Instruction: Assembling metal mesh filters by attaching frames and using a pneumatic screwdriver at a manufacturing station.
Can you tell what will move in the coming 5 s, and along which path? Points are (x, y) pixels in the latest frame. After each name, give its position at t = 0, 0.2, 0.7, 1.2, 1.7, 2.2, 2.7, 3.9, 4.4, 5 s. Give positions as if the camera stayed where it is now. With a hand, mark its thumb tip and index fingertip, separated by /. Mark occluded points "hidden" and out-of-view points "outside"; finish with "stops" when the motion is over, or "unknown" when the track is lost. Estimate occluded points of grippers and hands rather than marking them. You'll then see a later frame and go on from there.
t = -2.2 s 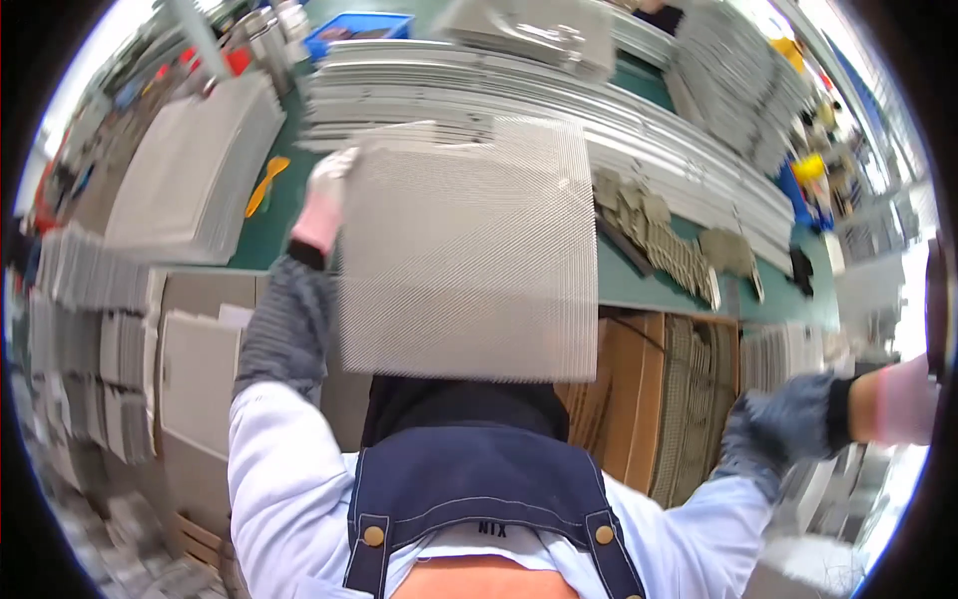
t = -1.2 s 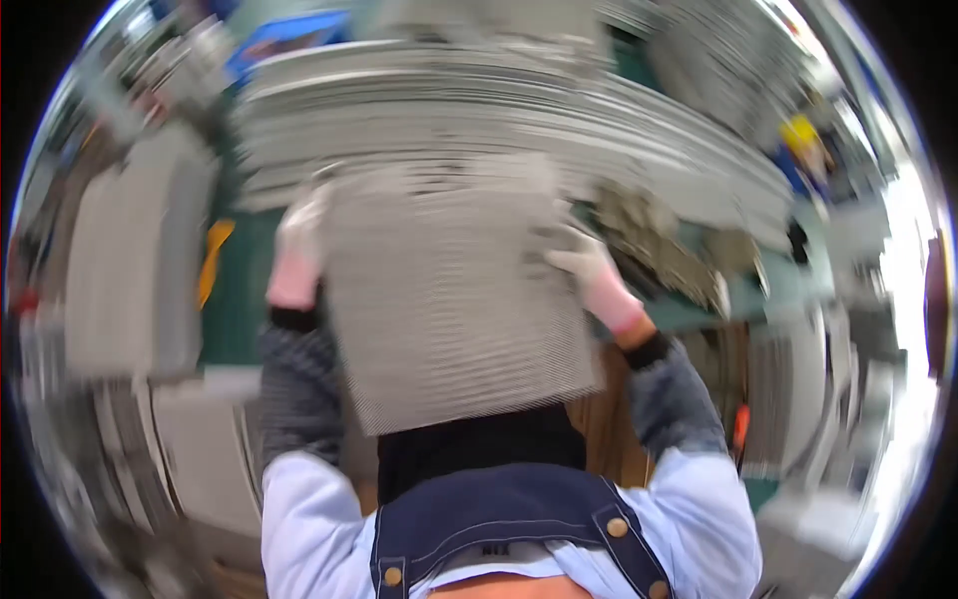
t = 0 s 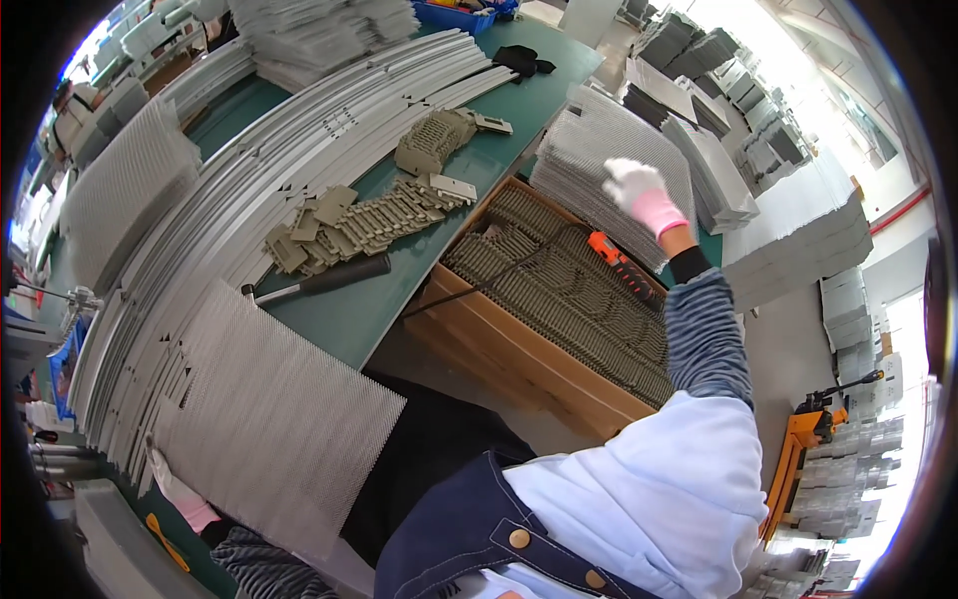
layered metal mesh panel: hidden hidden hidden (268, 447) (268, 445) (269, 454) (226, 458) (323, 481) (313, 480) (320, 497)
single metal mesh sheet: (614, 150) (615, 149) (487, 232) (282, 392) (277, 435) hidden hidden hidden hidden hidden
olive-gray latch plate: hidden hidden hidden hidden hidden hidden hidden (301, 227) (271, 211) (231, 404)
right hand: (614, 167)/(619, 152) (592, 169)/(606, 143) (710, 88)/(710, 74) (392, 147)/(360, 132) (288, 291)/(284, 284) (293, 299)/(288, 288) (294, 380)/(284, 350) (317, 241)/(301, 232) (281, 221)/(267, 213) (236, 402)/(228, 396)

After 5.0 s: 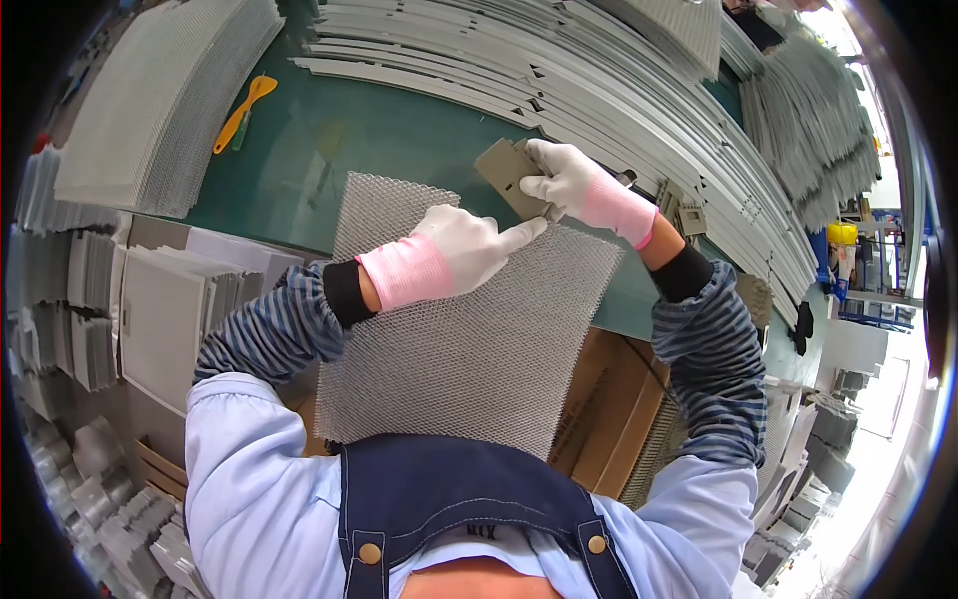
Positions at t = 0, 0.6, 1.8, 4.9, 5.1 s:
layered metal mesh panel: (457, 322) (480, 333) (470, 306) stops
olive-gray latch plate: (512, 175) (510, 204) stops
left hand: (492, 254)/(535, 219) (470, 202)/(479, 174) unknown
right hand: (525, 185)/(512, 166) (526, 210)/(511, 193) (541, 196)/(534, 176) unknown

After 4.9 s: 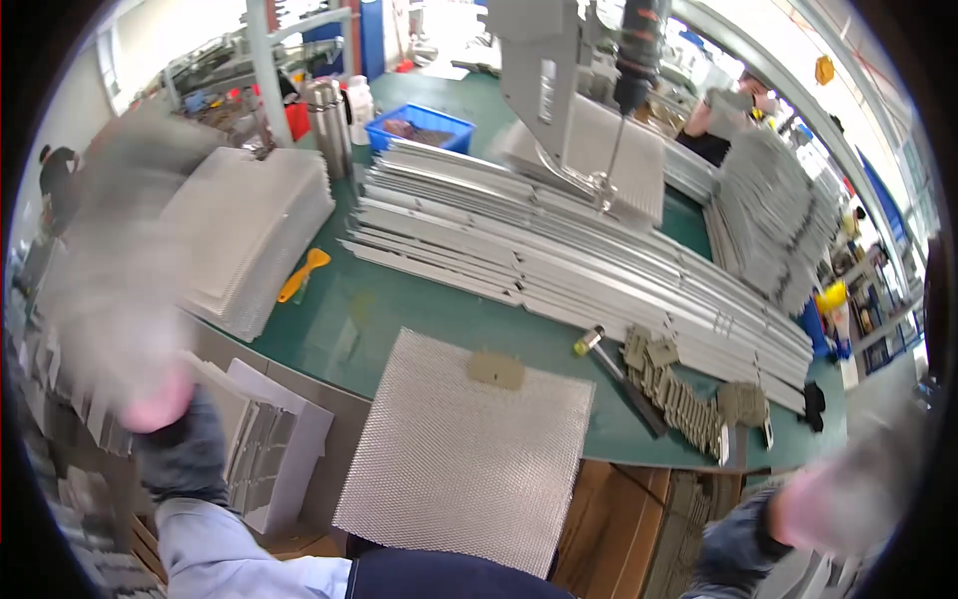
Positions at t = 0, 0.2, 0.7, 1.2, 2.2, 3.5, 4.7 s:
layered metal mesh panel: (472, 446) (472, 446) (412, 424) (395, 426) (440, 421) (410, 421) (506, 434)
olive-gray latch plate: (494, 370) (494, 370) (439, 352) (418, 356) (463, 350) (450, 353) (532, 367)
left hand: (304, 288)/(334, 199) (400, 372)/(413, 338) (436, 376)/(444, 345) (441, 373)/(450, 367) (483, 365)/(487, 340) (373, 350)/(387, 341) (380, 353)/(394, 346)

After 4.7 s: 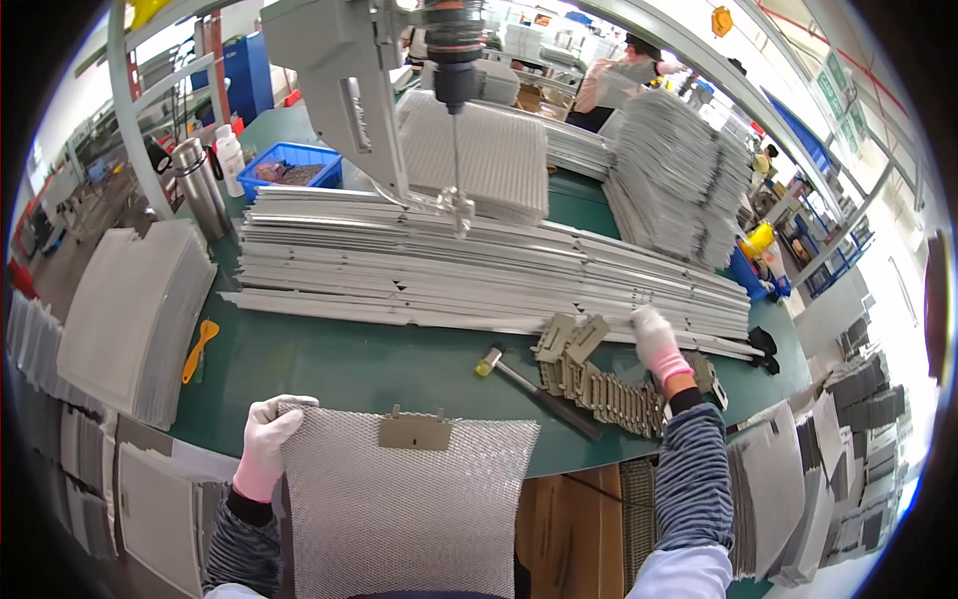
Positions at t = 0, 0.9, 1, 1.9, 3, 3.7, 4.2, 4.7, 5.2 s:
layered metal mesh panel: (404, 502) (398, 506) (396, 506) (397, 502) (382, 498) (361, 540) (347, 539) (338, 550) (346, 557)
olive-gray latch plate: (415, 431) (420, 431) (417, 429) (423, 427) (412, 423) (415, 473) (408, 470) (379, 493) (389, 505)
aluminum frame strip: (501, 325) (430, 323) (430, 332) (450, 313) (420, 225) (333, 457) (268, 414) (264, 430) (333, 476)
aluminum frame strip: hidden (424, 361) (423, 365) (433, 336) (300, 385) stops
left hand: (299, 412)/(312, 402) (302, 422)/(316, 403) (304, 420)/(317, 401) (314, 411)/(327, 398) (314, 411)/(325, 394) (292, 469)/(288, 417) (282, 453)/(289, 410) (268, 460)/(272, 411) (240, 486)/(232, 447)
right hand: (639, 328)/(634, 319) (625, 306)/(622, 298) (633, 306)/(629, 300) (569, 310)/(564, 301) (599, 266)/(586, 251) (539, 420)/(516, 400) (314, 434)/(306, 414) (318, 459)/(320, 436) (459, 493)/(440, 461)

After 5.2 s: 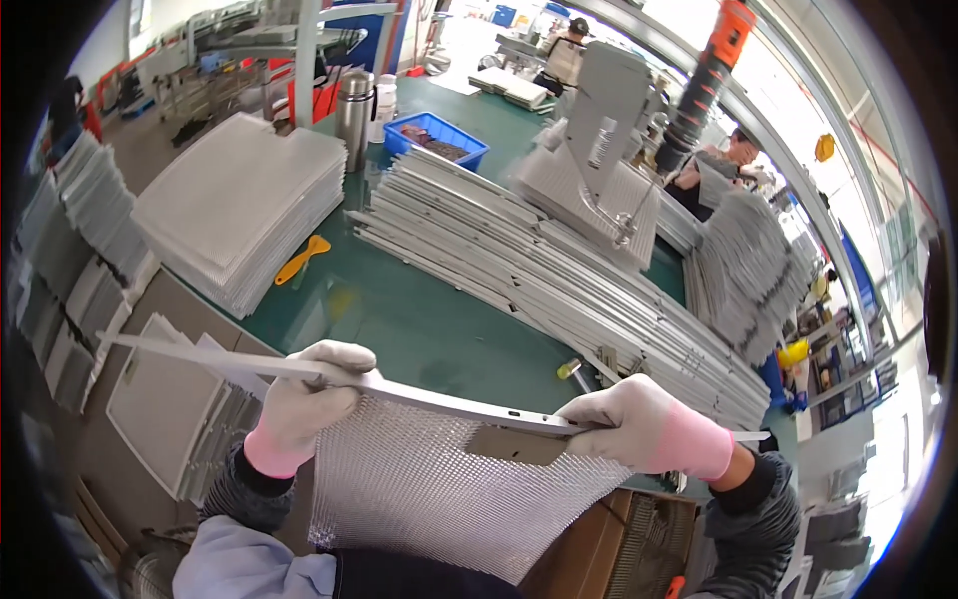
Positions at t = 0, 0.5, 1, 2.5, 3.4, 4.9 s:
layered metal mesh panel: (449, 487) (465, 490) (475, 484) (496, 491) (447, 492) (468, 464)
olive-gray latch plate: (515, 445) (521, 455) (496, 436) (481, 443) (546, 449) (501, 392)
aluminum frame strip: (472, 409) (479, 420) (502, 409) (508, 420) (488, 373) (508, 371)
left hand: (353, 396)/(366, 356) (346, 399)/(365, 350) (323, 343)/(335, 332) (308, 327)/(335, 322) (398, 382)/(396, 355) (354, 420)/(369, 423)
right hand: (575, 447)/(559, 422) (576, 456)/(557, 432) (631, 458)/(609, 436) (621, 477)/(603, 449) (554, 442)/(546, 397) (606, 424)/(599, 422)

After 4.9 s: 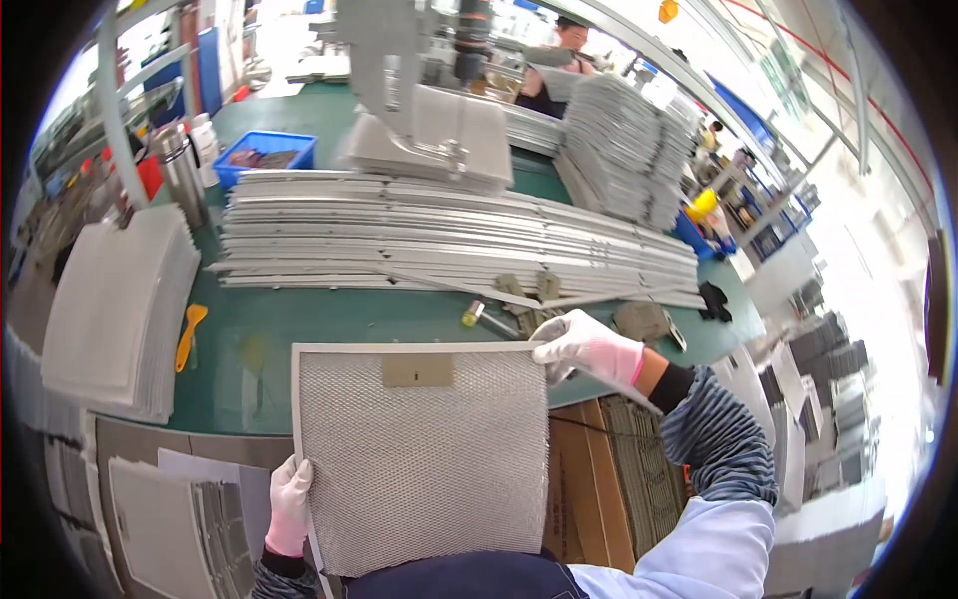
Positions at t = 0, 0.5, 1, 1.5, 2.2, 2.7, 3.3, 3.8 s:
layered metal mesh panel: (424, 452) (425, 461) (321, 350) (395, 414) (399, 458) (386, 473) (370, 476) (374, 476)
olive-gray latch plate: (418, 370) (407, 376) (345, 199) (268, 446) (266, 491) (255, 503) (268, 508) (294, 499)
aluminum frame strip: (415, 347) (410, 357) (338, 167) (240, 415) (244, 491) (236, 508) (249, 513) (277, 507)
left hand: (306, 462)/(322, 456) (311, 458)/(326, 454) (214, 495)/(215, 484) (405, 543)/(404, 533) (371, 393)/(347, 368) (370, 412)/(308, 390) (375, 392)/(367, 384) (385, 387)/(360, 382)
right hand: (534, 354)/(528, 354) (519, 470)/(509, 476) (492, 412)/(482, 412) (522, 349)/(514, 342) (464, 396)/(452, 382) (439, 406)/(439, 397) (409, 397)/(407, 393) (423, 384)/(418, 380)

